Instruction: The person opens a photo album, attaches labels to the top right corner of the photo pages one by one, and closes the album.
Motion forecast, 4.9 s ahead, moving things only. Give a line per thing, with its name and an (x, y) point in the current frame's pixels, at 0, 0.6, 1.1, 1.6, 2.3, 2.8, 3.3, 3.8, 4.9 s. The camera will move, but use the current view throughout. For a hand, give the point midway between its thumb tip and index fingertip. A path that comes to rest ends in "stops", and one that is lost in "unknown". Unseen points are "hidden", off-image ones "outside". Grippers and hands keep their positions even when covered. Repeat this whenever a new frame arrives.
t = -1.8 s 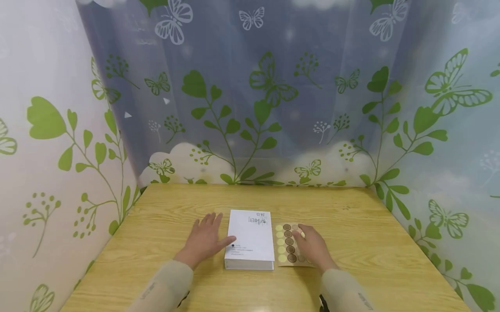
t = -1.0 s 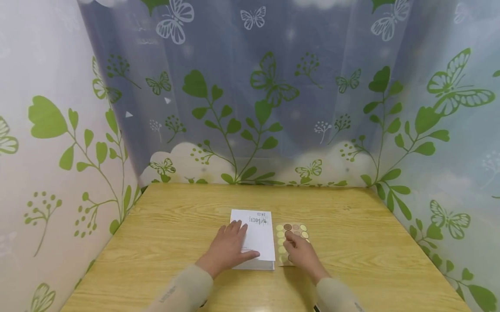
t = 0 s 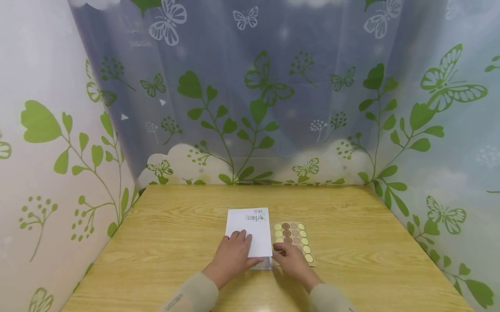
white photo album: (249, 237) (248, 235) (248, 237) (243, 238) (234, 236) (225, 237) (221, 238) (220, 240) (217, 240)
left hand: (255, 243) (252, 236) (241, 227) (223, 218) (201, 217) (183, 225) (173, 238) (180, 247) (238, 239)
right hand: (271, 244) (264, 247) (263, 247) (263, 248) (262, 247) (262, 248) (261, 247) (260, 245) (252, 245)

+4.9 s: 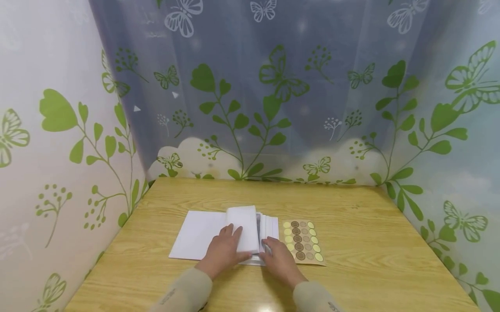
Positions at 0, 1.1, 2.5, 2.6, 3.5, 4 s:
white photo album: (226, 236) (226, 236) (240, 239) (243, 240) (256, 249) (257, 249)
left hand: (246, 236) (229, 223) (198, 239) (200, 241) (213, 257) (212, 259)
right hand: (261, 242) (259, 244) (274, 248) (278, 249) (294, 257) (295, 257)

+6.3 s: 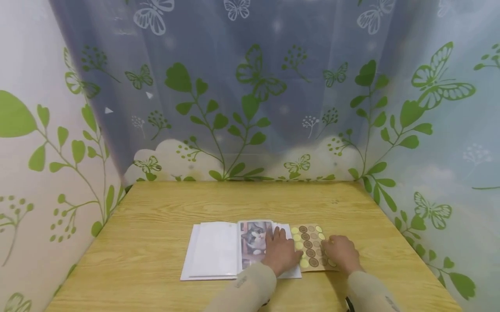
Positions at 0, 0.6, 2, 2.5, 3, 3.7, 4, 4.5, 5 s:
sheet of round stickers: (313, 246) (312, 244) (282, 218) (275, 215) (274, 215) (266, 212) (262, 209) (257, 214) (260, 215)
left hand: (294, 242) (301, 241) (269, 219) (269, 228) (269, 233) (265, 225) (265, 225) (267, 228) (267, 229)
right hand: (322, 238) (317, 238) (300, 215) (295, 211) (296, 211) (278, 219) (269, 226) stops

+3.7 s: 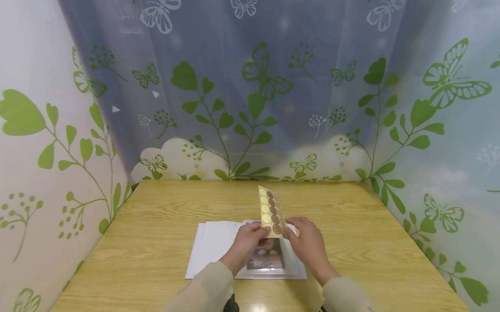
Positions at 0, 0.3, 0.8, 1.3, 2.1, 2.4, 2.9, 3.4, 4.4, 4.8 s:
sheet of round stickers: (275, 215) (271, 214) (267, 219) (269, 219) (266, 220) (270, 218) (272, 214) (269, 217) (304, 237) (320, 240)
round yellow sticker: hidden hidden hidden (272, 235) (272, 235) (273, 234) (277, 230) (283, 226) (314, 222) (317, 222)
left hand: (270, 225) (270, 225) (272, 229) (272, 229) (272, 228) (271, 226) (268, 227) (264, 227) (295, 246) (310, 249)
right hand: (284, 220) (274, 226) (273, 229) (276, 228) (274, 229) (275, 228) (279, 226) (284, 223) (313, 217) (317, 217)

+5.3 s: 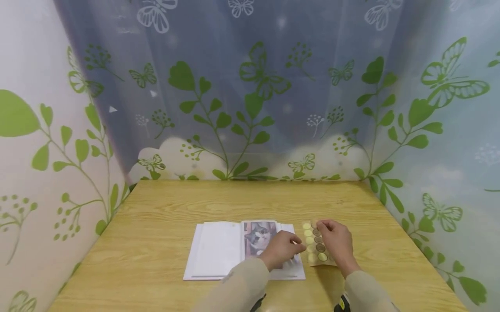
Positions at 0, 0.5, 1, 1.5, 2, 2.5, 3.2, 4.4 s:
round yellow sticker: (315, 224) (307, 224) (302, 225) (297, 226) (288, 227) (278, 224) (273, 224) hidden
left hand: (301, 242) (274, 230) (257, 236) (259, 245) stops
right hand: (315, 220) (307, 220) (302, 221) (297, 222) (288, 223) (276, 220) (272, 219) (267, 227)

